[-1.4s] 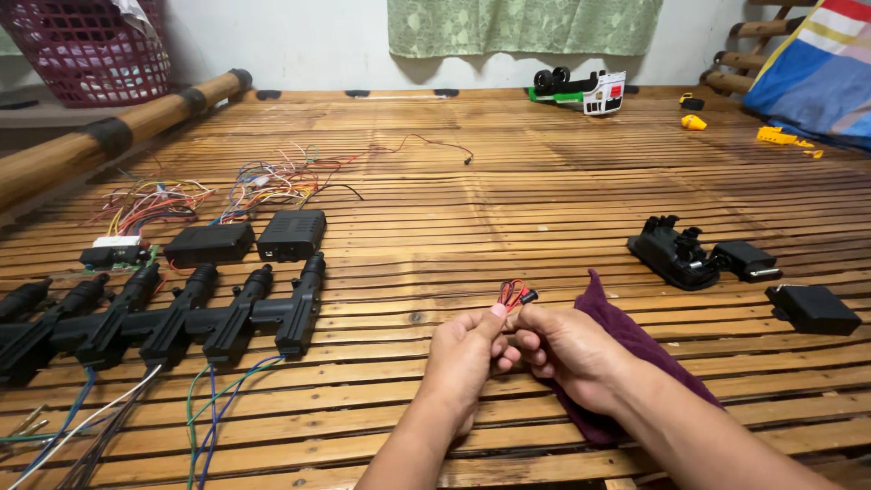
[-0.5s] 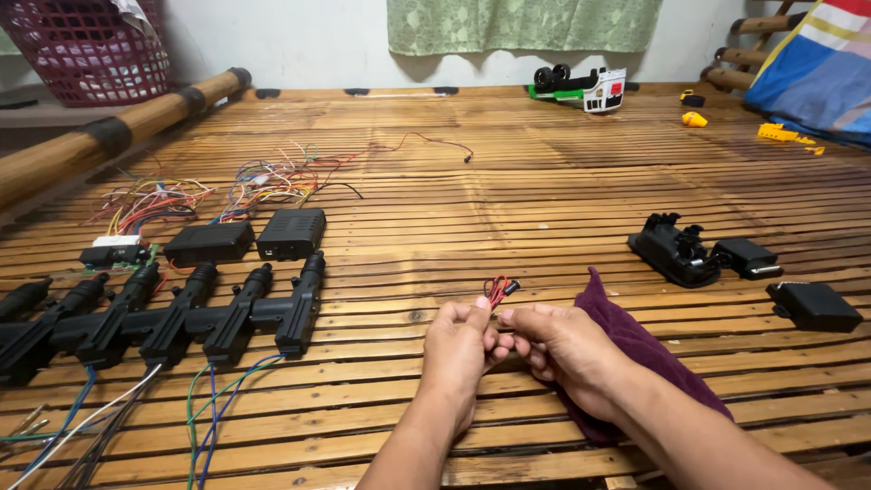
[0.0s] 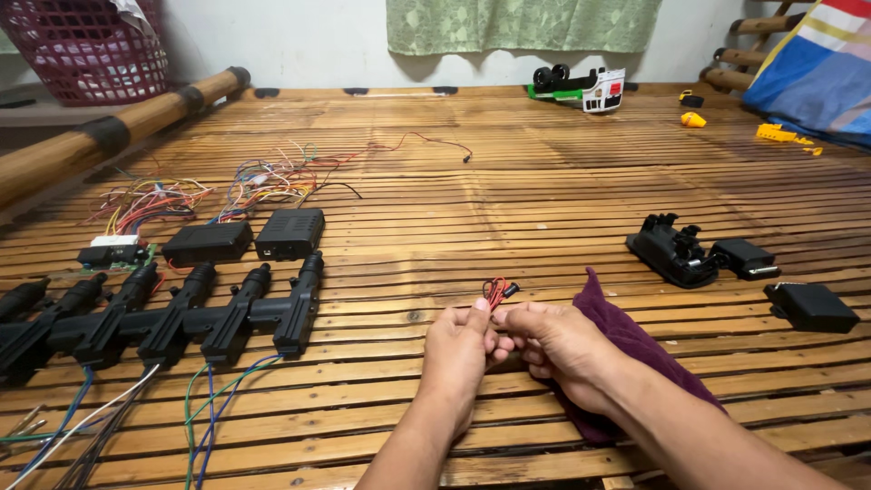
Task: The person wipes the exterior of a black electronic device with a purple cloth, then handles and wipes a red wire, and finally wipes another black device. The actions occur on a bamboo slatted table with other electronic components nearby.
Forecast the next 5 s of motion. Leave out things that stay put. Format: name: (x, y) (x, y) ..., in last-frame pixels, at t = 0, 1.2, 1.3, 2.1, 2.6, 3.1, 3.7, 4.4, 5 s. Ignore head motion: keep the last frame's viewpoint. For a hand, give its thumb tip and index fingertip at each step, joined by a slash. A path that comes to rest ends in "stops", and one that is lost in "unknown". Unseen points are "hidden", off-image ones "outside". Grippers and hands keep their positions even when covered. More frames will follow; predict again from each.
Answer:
red and black wire with plug: (494, 298) (499, 304) (499, 302) (495, 301) (500, 303) (507, 312) (500, 298) stops
left hand: (482, 299)/(490, 321) (484, 304)/(499, 326) (485, 302)/(499, 325) (477, 298)/(486, 327) (483, 301)/(493, 327) (498, 308)/(497, 330) (490, 304)/(489, 320) stops
right hand: (502, 315)/(505, 331) (507, 319)/(499, 324) (506, 318)/(499, 323) (507, 319)/(507, 315) (509, 318)/(506, 319) (515, 316)/(521, 317) (503, 312)/(494, 330) (504, 305)/(500, 320) (505, 307)/(500, 317)

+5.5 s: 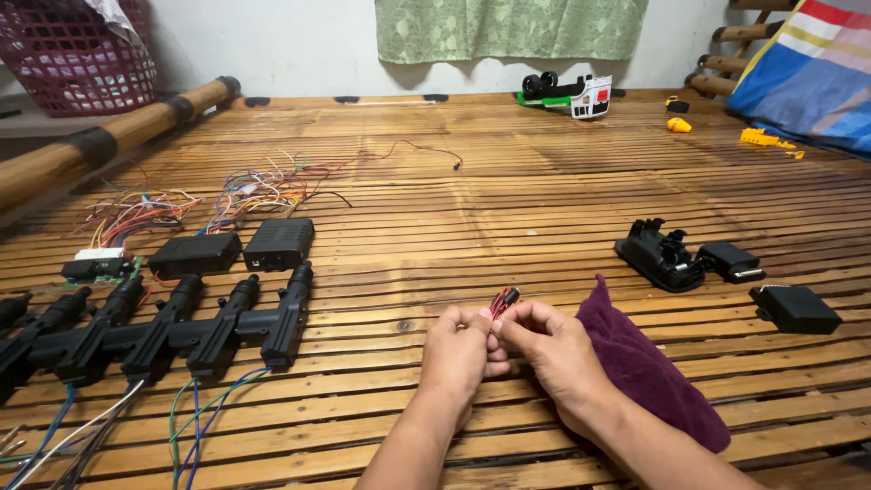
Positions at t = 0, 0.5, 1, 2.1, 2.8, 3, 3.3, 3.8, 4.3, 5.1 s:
red and black wire with plug: (499, 305) (499, 312) (489, 307) (468, 305) (464, 313) (469, 316) (487, 332) (507, 314) (523, 366) (534, 314)
purple cloth: (642, 370) (642, 370) (642, 370) (642, 370) (642, 370) (642, 370) (642, 370) (641, 423) (650, 413) (567, 382)
small dark twist tie: hidden hidden (499, 327) (602, 274) (607, 282) stops
left hand: (486, 313)/(488, 326) (487, 315)/(494, 337) (472, 314)/(482, 318) (469, 309)/(474, 325) (457, 305)/(473, 326) (458, 309)/(484, 313) (482, 325)/(501, 317) (502, 328)/(505, 327) (505, 310)/(494, 308) (519, 236)/(526, 225)
right hand: (500, 321)/(498, 327) (493, 338)/(499, 327) (508, 325)/(508, 333) (613, 276)/(612, 281) (632, 263)/(634, 269) (568, 271)/(559, 279) (505, 316)/(503, 316) (597, 381)/(600, 345) (617, 304)/(626, 313) (537, 241)/(519, 231)

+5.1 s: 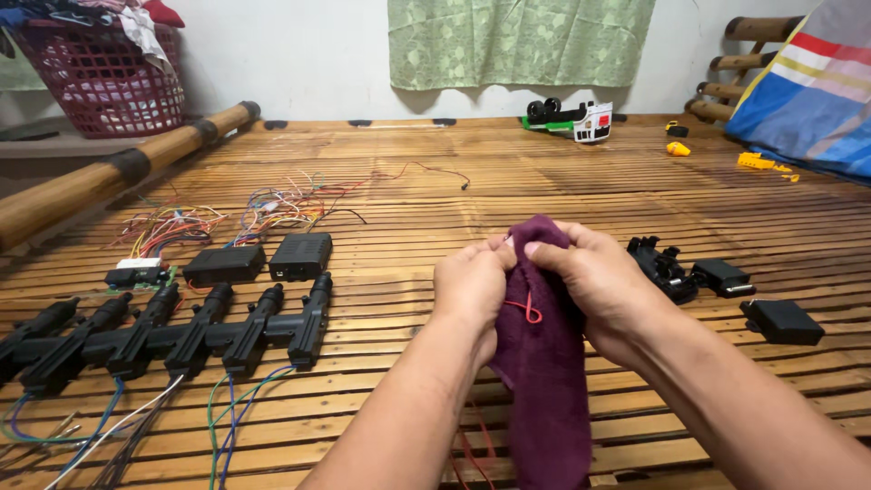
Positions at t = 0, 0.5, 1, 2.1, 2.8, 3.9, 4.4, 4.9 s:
red and black wire with plug: (528, 312) (502, 388) (507, 288) (549, 385) (560, 323) (527, 305) (512, 297) (600, 390)
purple cloth: (544, 347) (563, 361) (622, 397) (646, 388) (689, 405) (652, 391) (695, 389) (650, 391)
left hand: (515, 245)/(521, 237) (488, 232)/(488, 236) (394, 204)/(400, 211) (551, 289)/(539, 293) (435, 294)/(419, 319) (521, 295)/(494, 309) (440, 273)/(415, 286) (545, 313)/(519, 307)
right hand: (529, 249)/(514, 241) (534, 281)/(522, 263) (571, 343)/(561, 334) (587, 310)/(591, 274) (634, 324)/(633, 295) (598, 338)/(595, 300) (649, 340)/(651, 309) (597, 330)/(581, 290)

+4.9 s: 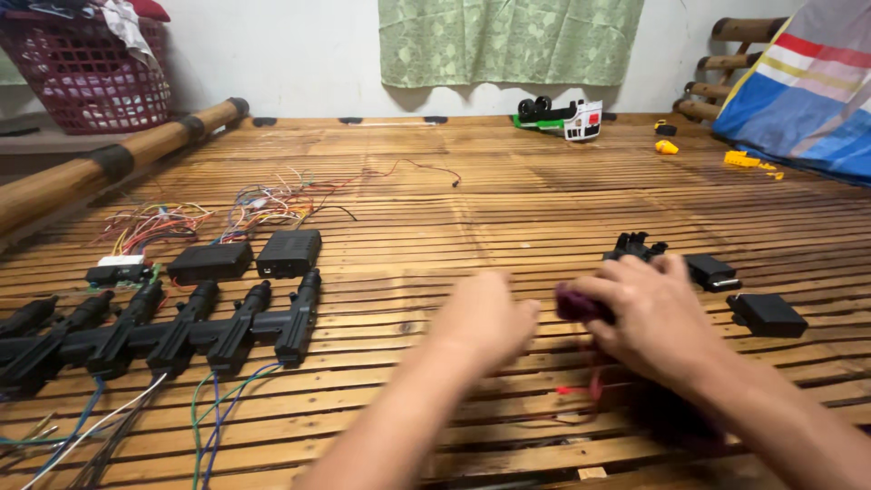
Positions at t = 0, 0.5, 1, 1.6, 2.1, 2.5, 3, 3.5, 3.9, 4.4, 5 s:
red and black wire with plug: (588, 381) (409, 350) (477, 285) (397, 369) (402, 372) (432, 410) (397, 396) (404, 376) (413, 387) (417, 384) (522, 446)
purple cloth: (633, 378) (625, 387) (657, 386) (614, 395) (610, 382) (592, 361) (611, 352) (550, 361) (570, 353) (596, 339) (562, 354)
left hand: (533, 306)/(509, 301) (540, 312)/(517, 314) (453, 289)/(448, 299) (551, 348)/(539, 344) (533, 295)/(513, 313) (510, 291)/(506, 315) (409, 263)/(421, 285) (514, 280)/(531, 297) (563, 342)/(565, 375) (559, 303)/(526, 303) (522, 253)/(530, 269)
right hand: (585, 323)/(569, 283) (572, 322)/(564, 285) (622, 318)/(624, 291) (561, 337)/(545, 300) (574, 324)/(575, 294) (601, 321)/(598, 292) (652, 306)/(661, 305) (566, 269)/(532, 293) (570, 280)/(559, 292) (616, 249)/(603, 254) (542, 273)/(528, 285)

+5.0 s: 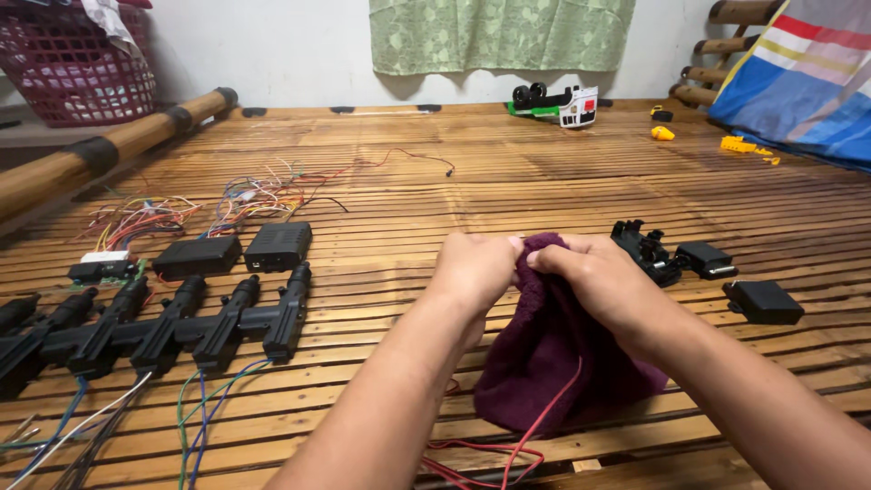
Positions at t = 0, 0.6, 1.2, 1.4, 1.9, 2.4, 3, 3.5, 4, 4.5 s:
red and black wire with plug: (517, 442) (464, 269) (478, 409) (460, 389) (450, 261) (511, 257) (545, 277) (490, 257) (535, 276) (379, 335)
purple cloth: (558, 347) (584, 383) (571, 372) (565, 363) (585, 361) (600, 349) (582, 339) (609, 351) (607, 348) (575, 330)
left hand: (516, 242)/(524, 258) (263, 232)/(272, 228) (521, 286)/(514, 301) (515, 276)/(507, 296) (337, 236)/(328, 251) (453, 312)/(402, 244) (520, 269)/(515, 273) (401, 240)/(399, 243) (543, 299)/(511, 229) (503, 224)/(506, 235)
right hand: (537, 262)/(522, 276) (566, 297)/(563, 314) (531, 285)/(519, 295) (532, 285)/(522, 296) (588, 305)/(581, 315) (590, 287)/(589, 292) (540, 282)/(534, 270) (599, 299)/(600, 292) (585, 294)/(570, 277) (546, 267)/(537, 253)

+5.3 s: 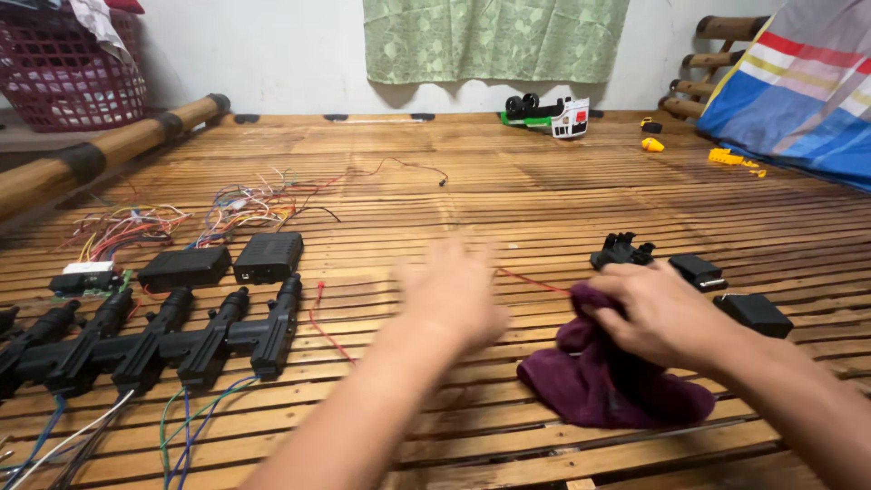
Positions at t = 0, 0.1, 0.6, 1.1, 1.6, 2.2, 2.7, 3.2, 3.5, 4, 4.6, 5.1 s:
red and black wire with plug: (524, 279) (346, 364) (452, 356) (454, 338) (390, 347) (379, 364) (361, 370) (401, 384) (401, 383) (529, 420) (530, 352) (517, 333)
purple cloth: (608, 373) (605, 375) (585, 371) (708, 357) (714, 351) stops
left hand: (497, 320)/(488, 247) (544, 323)/(540, 264) (479, 247)/(473, 255) (447, 266)/(440, 281) (539, 278)/(533, 284) (547, 321)/(536, 329) (542, 305)/(536, 295) (548, 276)/(552, 285) (570, 285)/(576, 303) (558, 267)/(561, 283) (479, 260)/(492, 269) (478, 263)/(490, 273)
right hand: (592, 316)/(577, 292) (572, 311)/(557, 289) (558, 303)/(549, 288) (685, 271)/(709, 257) (550, 288)/(538, 293) (602, 248)/(589, 256) (570, 310)/(558, 295) (585, 283)/(564, 279) (570, 293)/(557, 285) (562, 302)/(555, 309) (565, 308)/(556, 297) (551, 278)/(542, 277)

